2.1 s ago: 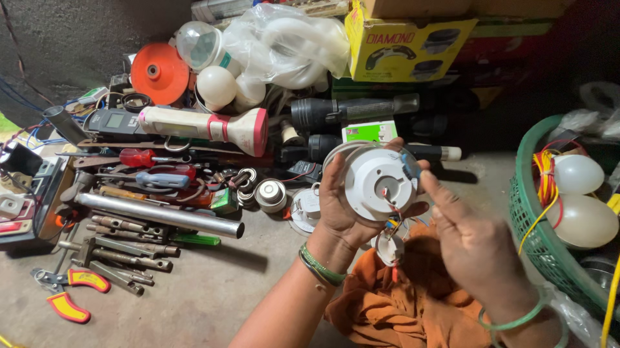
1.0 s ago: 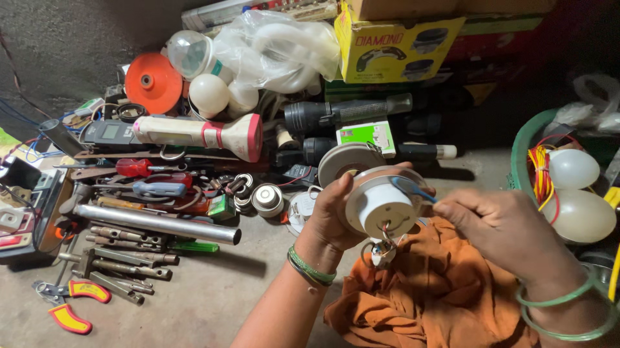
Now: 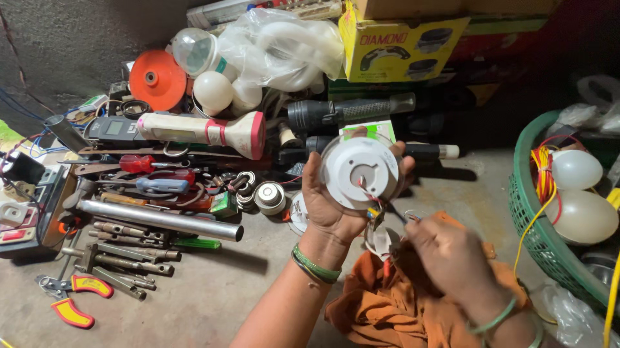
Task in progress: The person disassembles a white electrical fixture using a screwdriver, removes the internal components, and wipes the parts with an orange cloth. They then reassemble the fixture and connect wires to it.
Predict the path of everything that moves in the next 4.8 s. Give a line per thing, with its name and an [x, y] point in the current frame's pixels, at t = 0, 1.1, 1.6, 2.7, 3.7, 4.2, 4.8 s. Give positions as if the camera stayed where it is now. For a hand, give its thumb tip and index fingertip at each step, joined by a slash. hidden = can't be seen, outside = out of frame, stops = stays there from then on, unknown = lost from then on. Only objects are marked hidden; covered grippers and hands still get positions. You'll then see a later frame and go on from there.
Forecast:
white round LED light fixture: [360, 173] [359, 173] [371, 179] [394, 192] [397, 191] [385, 186] [386, 186]
white fixture cap with orange spring clips: [384, 244] [390, 210] [395, 219] hidden hidden [402, 232] [395, 230]
blue toothbrush: [401, 217] [409, 212] [390, 222] [415, 223] [416, 226] [412, 229] [400, 226]
left hand: [308, 153]/[369, 126] [323, 141]/[361, 134] [335, 147]/[372, 146] [364, 160]/[389, 149] [367, 162]/[394, 147] [350, 159]/[385, 139] [354, 162]/[386, 141]
right hand: [407, 229]/[411, 236] [408, 219]/[406, 228] [399, 231]/[404, 240] [417, 233]/[417, 238] [419, 235]/[422, 250] [415, 237]/[422, 252] [404, 237]/[407, 241]

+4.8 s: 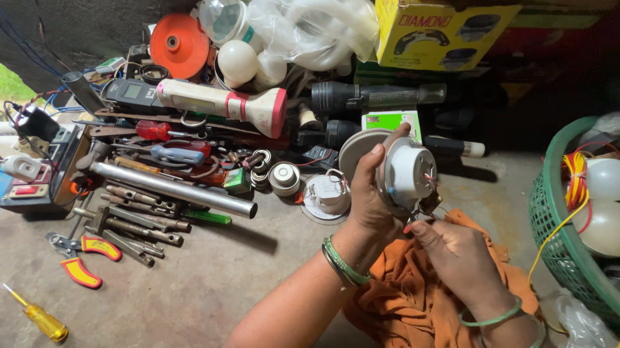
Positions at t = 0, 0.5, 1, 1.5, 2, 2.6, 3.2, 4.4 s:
white round LED light fixture: [407, 174] [403, 172] [403, 166] [390, 159] [367, 149] [403, 179] [415, 209] hidden
white fixture cap with orange spring clips: [413, 221] [407, 218] [404, 217] [394, 211] [395, 210] [473, 187] [470, 195] [492, 206]
blue toothbrush: [415, 217] [412, 214] [425, 212] [444, 200] [462, 221] [465, 218] [443, 193] [472, 232]
left hand: [376, 145]/[411, 126] [376, 146]/[405, 124] [386, 142]/[407, 119] [372, 135]/[390, 112] [331, 125]/[358, 107] [407, 149]/[400, 144] [437, 216]/[418, 177] [454, 206]/[467, 191]
right hand: [419, 229]/[420, 233] [419, 226]/[421, 240] [430, 222]/[441, 234] [451, 209]/[464, 199] [389, 227]/[397, 208] [462, 210]/[480, 177] [459, 220]/[467, 173] [528, 217]/[480, 192]

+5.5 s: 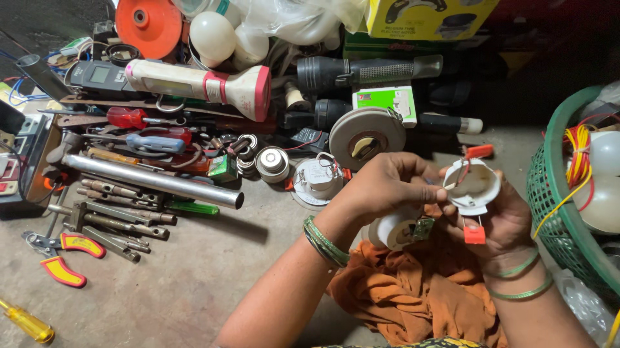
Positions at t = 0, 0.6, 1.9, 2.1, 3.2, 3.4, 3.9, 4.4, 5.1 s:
white round LED light fixture: [397, 228] [397, 228] [397, 228] [397, 228] [397, 228] [397, 228] [397, 228] [398, 219] [481, 167]
white fixture cap with orange spring clips: [471, 185] [450, 191] [464, 197] [463, 198] [445, 188] [443, 186] [439, 188] [419, 156] [390, 139]
blue toothbrush: [433, 184] hidden hidden hidden [462, 217] [461, 217] [460, 214] [462, 209] [462, 209]
left hand: [440, 193]/[441, 183] [433, 190]/[433, 186] [433, 207]/[444, 193] [436, 209]/[442, 197] [436, 193]/[432, 179] [438, 192]/[435, 166] [429, 185]/[435, 174] [414, 153]/[423, 142] [392, 144]/[431, 130]
right hand: [502, 174]/[451, 176] [440, 183]/[433, 169] [461, 189]/[447, 179] [458, 188]/[447, 179] [470, 180]/[462, 168] [466, 175]/[461, 164] [470, 174]/[464, 159] [394, 241]/[406, 209] [454, 195]/[473, 145]

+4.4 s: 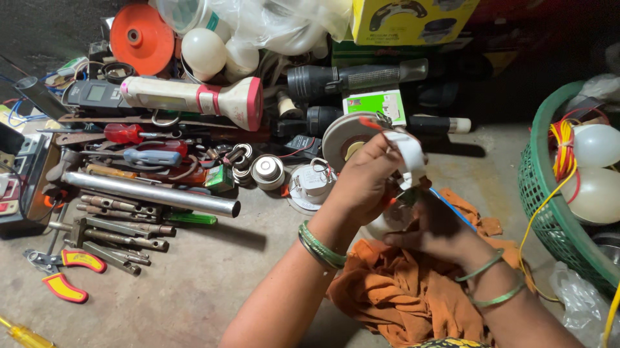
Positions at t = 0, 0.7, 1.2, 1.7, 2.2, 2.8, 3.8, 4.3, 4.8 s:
white round LED light fixture: [389, 219] [446, 165] [417, 155] [398, 148] [379, 141] [364, 140] [362, 142] [375, 149] [392, 154]
white fixture cap with orange spring clips: [407, 158] [378, 142] [352, 129] [321, 126] [311, 123] [302, 124] [295, 127] [307, 133] [324, 132]
blue toothbrush: [453, 210] [453, 210] [453, 210] [434, 195] [453, 166] [436, 173] [406, 198] [439, 154] [413, 172]
left hand: [402, 155]/[410, 144] [379, 147]/[417, 132] [351, 125]/[395, 118] [316, 121]/[380, 99] [309, 119]/[365, 91] [302, 124]/[347, 94] [298, 128]/[340, 102] [303, 131]/[358, 99] [317, 136]/[380, 104]
right hand: [390, 241]/[400, 210] [441, 193]/[457, 145] [455, 177]/[436, 159] [426, 201]/[434, 188] [449, 184]/[434, 162] [436, 175]/[441, 166] [415, 196]/[422, 190] [435, 170]/[431, 150] [424, 184]/[408, 155]

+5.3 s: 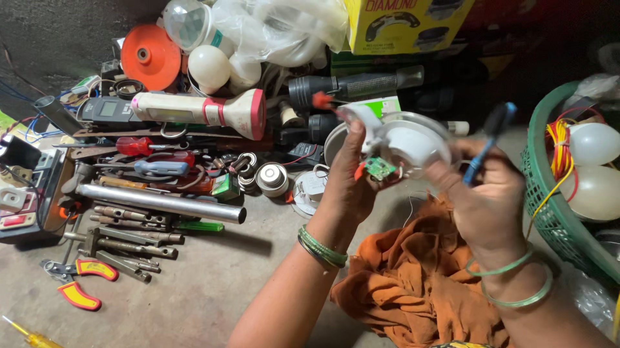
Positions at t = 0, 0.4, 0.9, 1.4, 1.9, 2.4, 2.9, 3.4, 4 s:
white round LED light fixture: [415, 147] [393, 153] [387, 158] [386, 161] [386, 162] [384, 161] [378, 158] [378, 160] [386, 166]
white fixture cap with orange spring clips: [360, 124] [341, 134] [338, 133] [343, 135] [342, 133] [335, 130] [328, 125] [327, 127] [340, 126]
blue toothbrush: [482, 153] [409, 207] [424, 152] [405, 174] [397, 189] [421, 167] [406, 176] [382, 205] [404, 174]
left hand: [352, 125]/[384, 122] [328, 127]/[388, 113] [344, 147]/[385, 118] [349, 148]/[380, 131] [349, 141]/[378, 125] [324, 134]/[380, 121] [327, 136]/[369, 121] [327, 138]/[370, 124] [336, 137]/[377, 129]
right hand: [431, 171]/[446, 151] [399, 205]/[398, 185] [432, 176]/[414, 154] [420, 188]/[399, 167] [412, 203]/[389, 183] [418, 186]/[416, 183] [424, 194]/[405, 173] [410, 220]/[379, 201] [420, 195]/[397, 169]

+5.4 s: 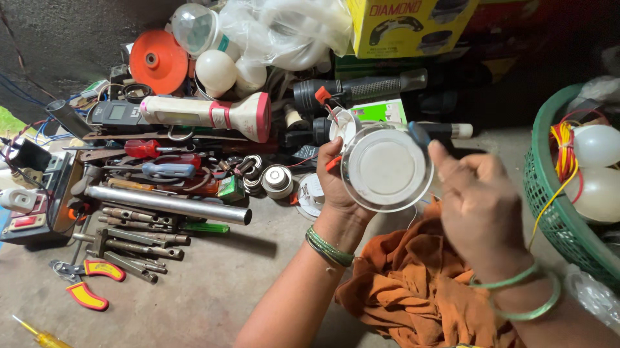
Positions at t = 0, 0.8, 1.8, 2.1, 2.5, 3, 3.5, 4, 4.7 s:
white round LED light fixture: [387, 167] [381, 164] [373, 160] [375, 160] [377, 160] [377, 162] [355, 147] [370, 155] [432, 212]
white fixture cap with orange spring clips: [343, 127] [337, 124] [328, 124] [330, 124] [332, 124] [331, 125] [305, 122] [319, 121] [390, 159]
blue toothbrush: [430, 148] [419, 162] [390, 180] [370, 191] [367, 195] [416, 150] [438, 193] [490, 221] hidden
orange cloth: [430, 284] [430, 284] [430, 284] [430, 284] [430, 284] [430, 284] [430, 284] [435, 298] outside
left hand: [335, 140]/[377, 127] [328, 136]/[370, 123] [321, 137]/[360, 123] [327, 136]/[366, 127] [327, 135]/[366, 128] [325, 138]/[365, 125] [304, 134]/[342, 119] [317, 135]/[359, 121] [383, 175]/[412, 170]
right hand: [441, 173]/[430, 155] [428, 187]/[416, 165] [411, 197]/[387, 178] [398, 199]/[370, 179] [389, 210]/[364, 193] [423, 176]/[407, 154] [445, 207]/[437, 187] [424, 263]/[435, 251] [472, 178]/[485, 178]

